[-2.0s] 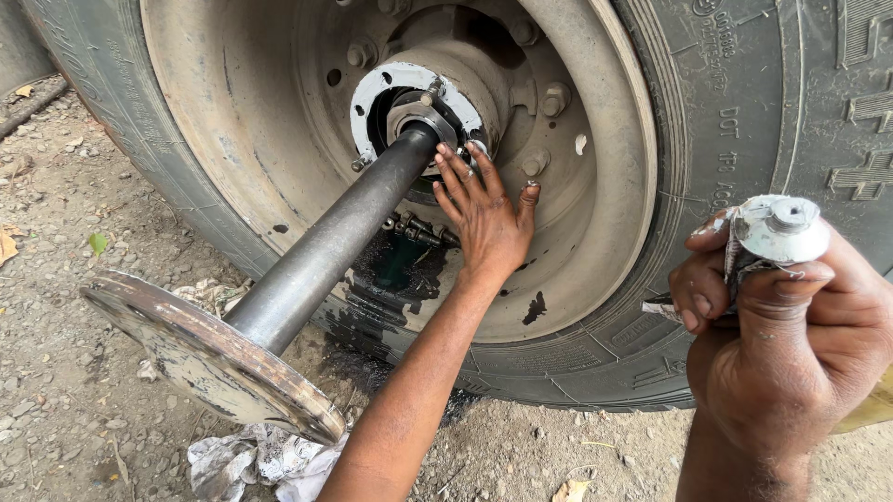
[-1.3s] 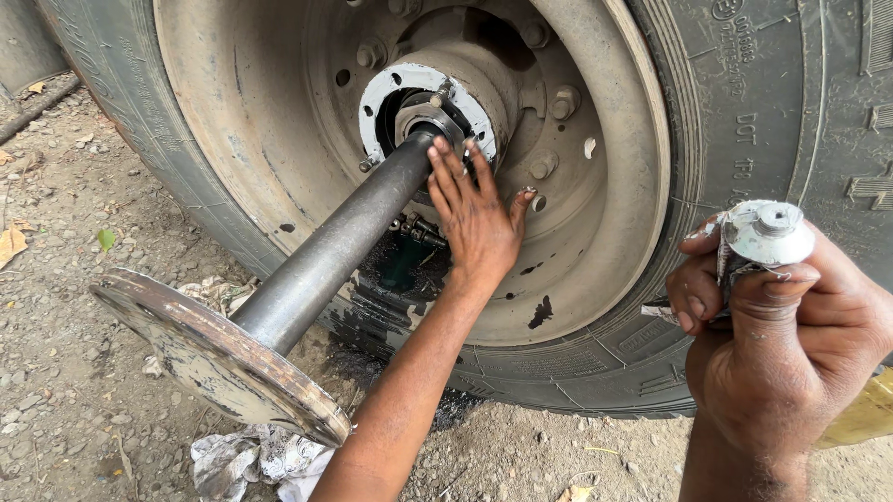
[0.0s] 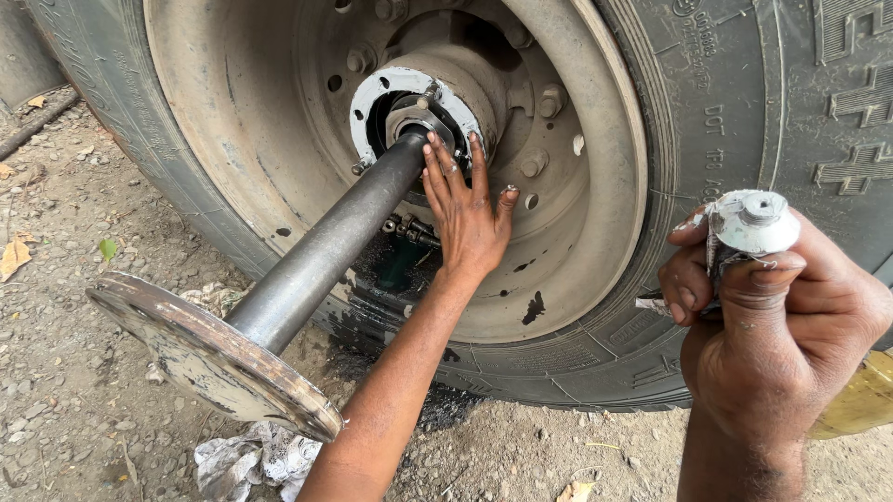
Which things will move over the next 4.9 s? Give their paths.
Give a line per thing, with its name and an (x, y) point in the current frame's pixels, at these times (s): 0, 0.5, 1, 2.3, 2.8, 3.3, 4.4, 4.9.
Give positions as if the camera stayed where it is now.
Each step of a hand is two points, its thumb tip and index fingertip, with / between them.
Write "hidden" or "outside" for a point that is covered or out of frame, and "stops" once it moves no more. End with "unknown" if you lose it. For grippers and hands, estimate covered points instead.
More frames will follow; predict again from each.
crumpled silver sealant tube: (742, 238) (744, 243) (744, 248) (762, 246) (758, 250) (763, 253) (727, 248) (718, 247)
left hand: (516, 188)/(473, 138) (515, 212)/(463, 158) (513, 219)/(472, 163) (546, 179)/(478, 144) (534, 190)/(470, 165) (541, 199)/(478, 165) (510, 245)/(468, 200) (524, 211)/(466, 177)
right hand: (769, 248)/(687, 242) (770, 252)/(688, 244) (770, 255)/(687, 247) (796, 264)/(700, 252) (786, 265)/(699, 254) (792, 266)/(701, 254) (750, 255)/(676, 250) (739, 261)/(674, 249)

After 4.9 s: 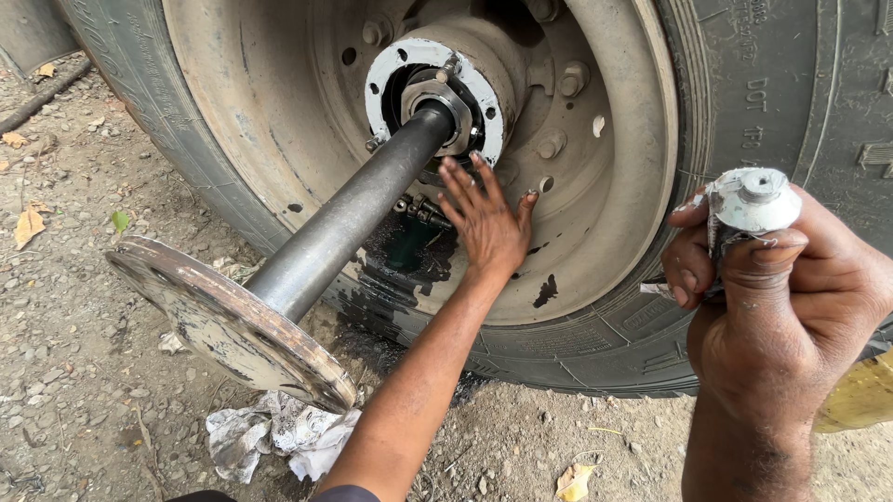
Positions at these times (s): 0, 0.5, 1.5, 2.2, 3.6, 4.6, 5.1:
crumpled silver sealant tube: (744, 218) (716, 217) (474, 255) (459, 265) (507, 230) (543, 213) (538, 217)
left hand: (531, 192)/(472, 157) (525, 200)/(459, 173) (459, 261)/(485, 229) (458, 273)/(474, 248) (472, 240)/(468, 211) (500, 199)/(440, 170) (516, 198)/(458, 160)
right hand: (770, 229)/(694, 223) (738, 222)/(666, 220) (473, 272)/(463, 262) (467, 275)/(452, 284) (514, 222)/(498, 250) (555, 211)/(534, 234) (550, 212)/(527, 237)

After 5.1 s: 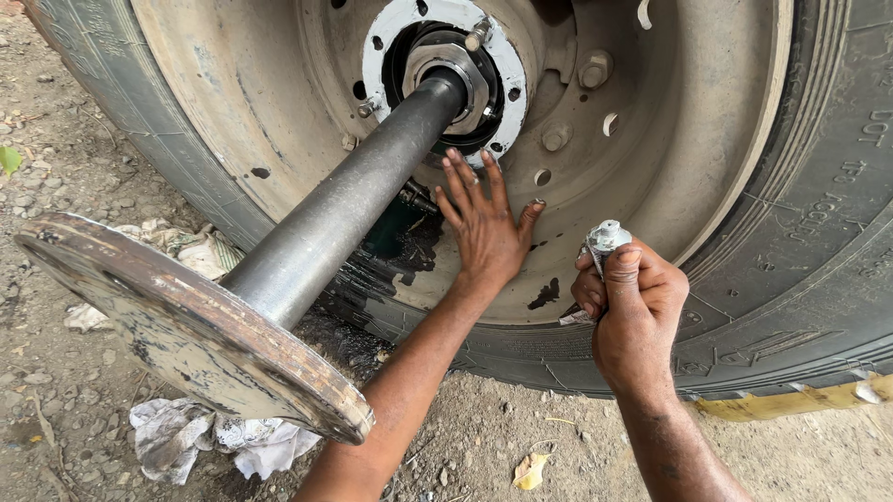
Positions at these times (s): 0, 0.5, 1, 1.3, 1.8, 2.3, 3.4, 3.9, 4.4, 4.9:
crumpled silver sealant tube: (604, 244) (598, 243) (590, 242) (586, 242) (579, 241) (565, 238) (481, 283) (481, 267) (514, 246) (527, 241)
left hand: (539, 202)/(482, 152) (511, 203)/(451, 165) (537, 198)/(480, 150) (513, 195)/(456, 155) (520, 207)/(472, 159) (477, 203)/(423, 169) (477, 295)/(482, 254) (476, 279)/(481, 250) (429, 218)/(443, 201) (465, 187)/(422, 151)
right hand: (626, 242)/(583, 263) (620, 241)/(579, 264) (611, 240)/(571, 262) (607, 239)/(569, 263) (601, 239)/(561, 260) (581, 235)/(546, 260) (483, 289)/(474, 295) (486, 272)/(483, 285) (523, 236)/(504, 267) (540, 234)/(519, 268)

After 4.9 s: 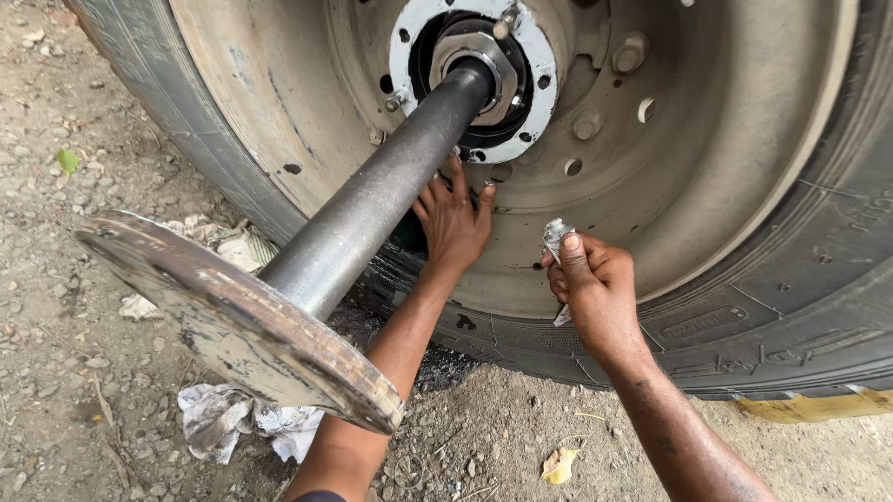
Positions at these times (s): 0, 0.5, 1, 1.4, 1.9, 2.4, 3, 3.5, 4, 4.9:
crumpled silver sealant tube: (555, 241) (547, 231) stops
left hand: (492, 188)/(449, 153) (496, 200)/(448, 157) (500, 207)/(468, 159) (490, 194)/(448, 152) (487, 206)/(447, 163) (498, 201)/(451, 155) (485, 193)/(451, 146) (469, 200)/(427, 164) (475, 187)/(436, 145) (469, 202)/(424, 170)
right hand: (568, 234)/(547, 268) (559, 225)/(538, 258) stops

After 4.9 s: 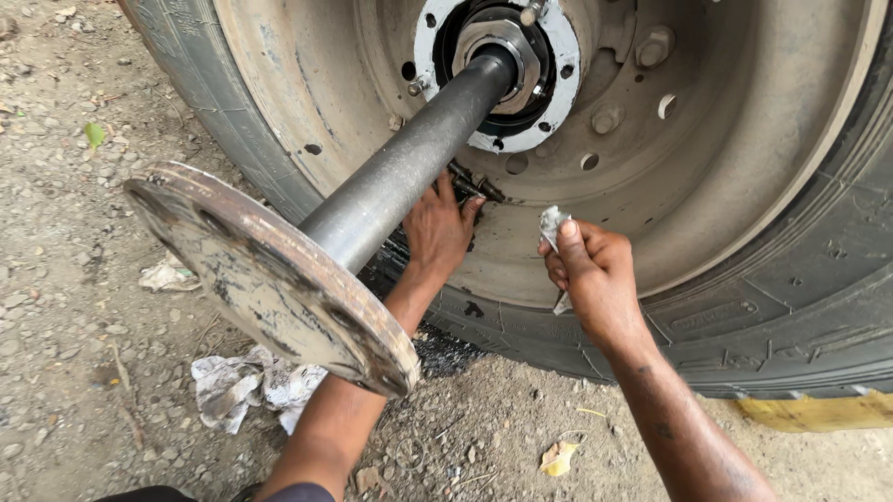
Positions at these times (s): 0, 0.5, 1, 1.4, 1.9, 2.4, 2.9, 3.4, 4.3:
crumpled silver sealant tube: (551, 229) (526, 263) (502, 300) (527, 321) (528, 327) (517, 291) (554, 261) (541, 266) (529, 270)
left hand: (480, 198)/(437, 164) (419, 270)/(397, 250) (500, 309)/(501, 276) (528, 329)/(517, 276) (532, 334)/(530, 295) (519, 302)/(515, 273) (480, 203)/(451, 144) (441, 184)/(453, 138) (435, 175)/(450, 132)
right hand: (566, 219)/(544, 255) (533, 255)/(513, 282) (501, 312)/(484, 315) (527, 329)/(516, 329) (528, 335)/(520, 338) (520, 292)/(510, 318) (565, 260)/(545, 288) (551, 265)/(533, 292) (539, 267)/(522, 296)

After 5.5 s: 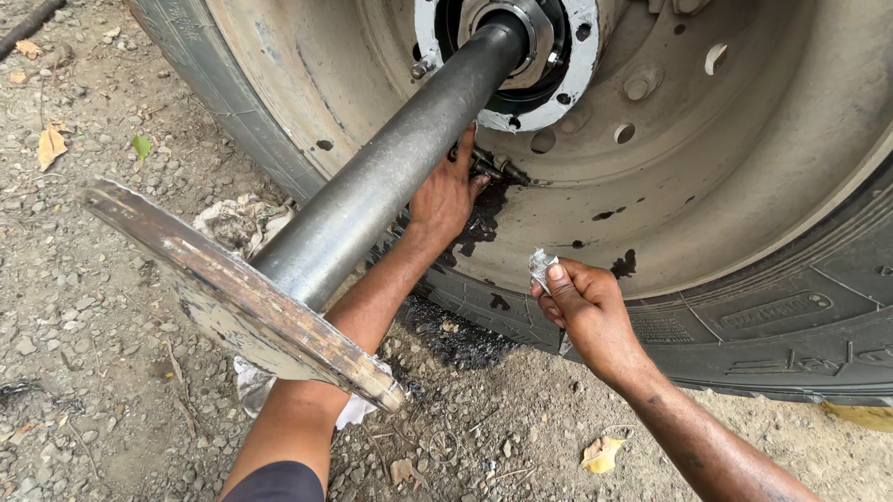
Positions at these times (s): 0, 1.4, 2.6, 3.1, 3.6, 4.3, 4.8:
left hand: (488, 185)/(465, 128) (547, 182)/(511, 116) (482, 180)/(445, 131) (512, 130)/(470, 101) (512, 147)/(468, 104) (498, 157)/(460, 123) (530, 157)/(460, 105)

